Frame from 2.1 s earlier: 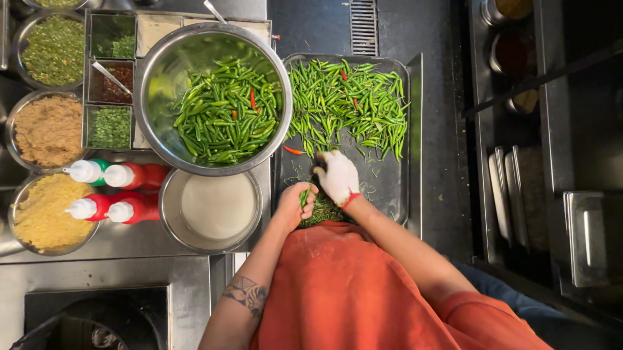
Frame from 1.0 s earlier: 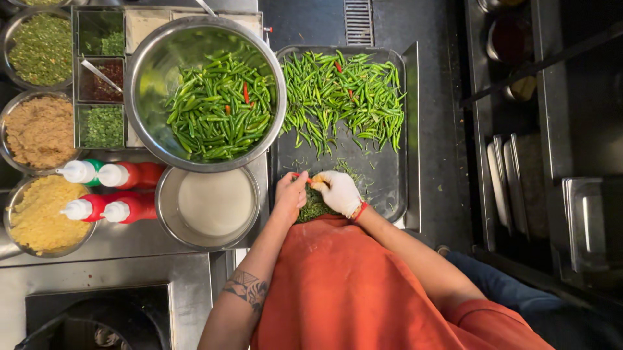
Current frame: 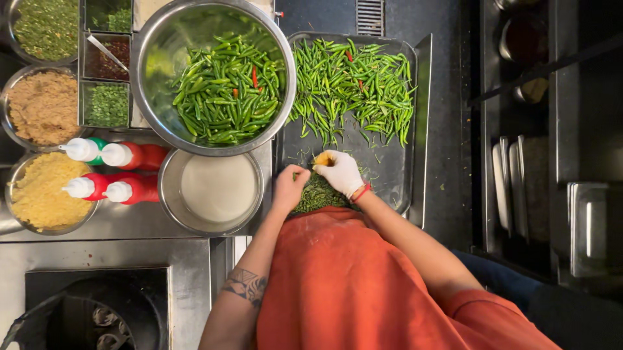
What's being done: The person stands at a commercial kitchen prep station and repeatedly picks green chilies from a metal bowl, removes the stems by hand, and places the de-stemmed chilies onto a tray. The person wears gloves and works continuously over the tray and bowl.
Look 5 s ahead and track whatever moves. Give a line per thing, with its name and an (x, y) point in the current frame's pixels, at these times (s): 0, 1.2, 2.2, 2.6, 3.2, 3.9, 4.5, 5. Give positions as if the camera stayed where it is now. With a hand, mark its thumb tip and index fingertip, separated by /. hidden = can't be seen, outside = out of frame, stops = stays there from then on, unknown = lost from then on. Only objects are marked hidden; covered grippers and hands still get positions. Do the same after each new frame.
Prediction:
long red chili: hidden hidden hidden hidden (306, 186) hidden hidden (292, 186)
handful of green chilies: (295, 176) (306, 169) (302, 169) (310, 176) (303, 189) (295, 172) (294, 173) (295, 185)
green chili: hidden hidden hidden hidden hidden (310, 151) (305, 173) hidden
left hand: (307, 170)/(303, 172) (316, 167)/(316, 171) (311, 168)/(311, 175) (318, 176)/(319, 182) (308, 171)/(313, 175) (307, 169)/(304, 176) (300, 168)/(301, 172) (290, 165)/(299, 175)
right hand: (316, 168)/(318, 165) (326, 166)/(328, 167) (318, 174)/(321, 174) (319, 166)/(316, 168) (322, 134)/(326, 130) (324, 155)/(322, 154) (319, 174)/(315, 171) (315, 169)/(309, 165)

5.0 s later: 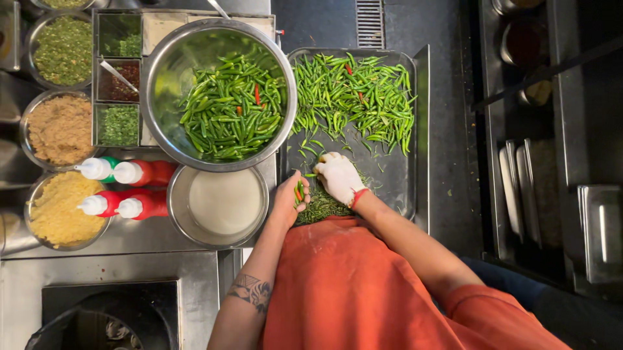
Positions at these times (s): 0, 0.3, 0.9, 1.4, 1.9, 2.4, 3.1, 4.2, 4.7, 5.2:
long red chili: (297, 193) hidden hidden hidden hidden hidden hidden (239, 110) stops
handful of green chilies: (300, 192) (301, 186) (302, 178) (311, 184) (294, 177) (305, 194) (304, 170) hidden hidden hidden
left hand: (295, 172)/(304, 182) (299, 171)/(307, 180) (313, 177)/(310, 185) (320, 183)/(317, 182) (305, 174)/(307, 177) (310, 179)/(311, 184) (315, 169)/(317, 175) (315, 184)/(322, 191) (294, 169)/(298, 174) (300, 173)/(302, 182)
right hand: (319, 177)/(314, 172) (309, 189)/(310, 184) (318, 158)/(315, 155) (321, 165)/(317, 170) (313, 153)/(315, 149) (316, 179)/(318, 174) (326, 152)/(327, 142) (325, 181)/(323, 182) (301, 161)/(305, 160) (308, 140)/(300, 136)

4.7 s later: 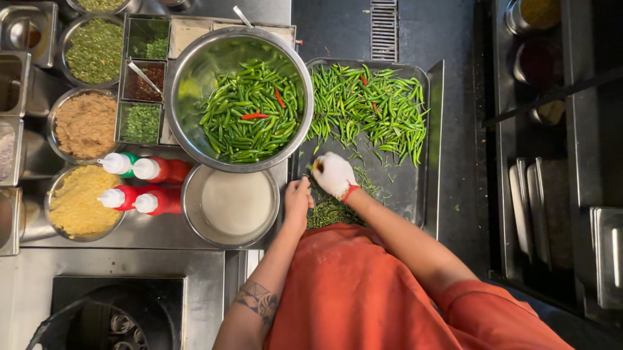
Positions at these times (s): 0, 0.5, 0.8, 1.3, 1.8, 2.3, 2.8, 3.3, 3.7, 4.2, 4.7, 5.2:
handful of green chilies: hidden (311, 198) (307, 187) (325, 197) (331, 195) (336, 196) (343, 196) (349, 197) (349, 198) (348, 199) (350, 186) (353, 186)
green chili: hidden hidden hidden hidden hidden hidden hidden hidden hidden (384, 157) (361, 180) hidden
left hand: (305, 177)/(308, 183) (310, 182)/(312, 191) (315, 180)/(316, 185) (327, 185)/(328, 188) (342, 192)/(336, 191) (340, 187)/(342, 187) (351, 178)/(350, 187) (357, 184)/(357, 188) (355, 181)/(353, 189) (358, 184)/(358, 189) (353, 170)/(357, 175) (352, 169)/(356, 178)
right hand: (313, 170)/(317, 169) (320, 150)/(313, 145) (324, 174)/(325, 171) (363, 167)/(364, 161) (346, 198)/(347, 196) (386, 163)/(392, 161) (364, 193)/(361, 194) (403, 160)/(405, 159) (367, 198)/(365, 194) (390, 163)/(390, 162) (370, 181)/(366, 182) (399, 158)/(407, 153)

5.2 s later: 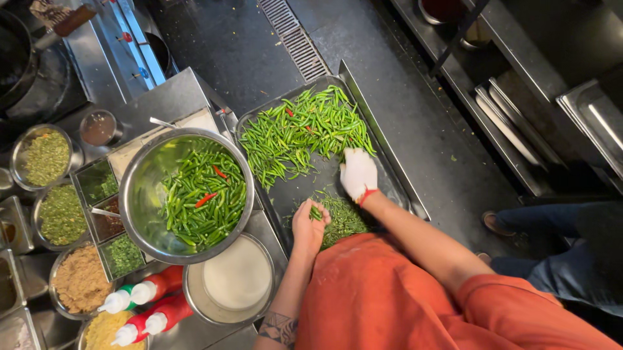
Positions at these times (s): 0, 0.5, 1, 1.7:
left hand: (307, 199)/(314, 204) (322, 201)/(325, 202) (315, 202)/(317, 208) (307, 203)/(307, 206)
right hand: (342, 165)/(347, 157) (347, 176)/(350, 176) (324, 215)/(330, 218) (325, 171)/(321, 169)

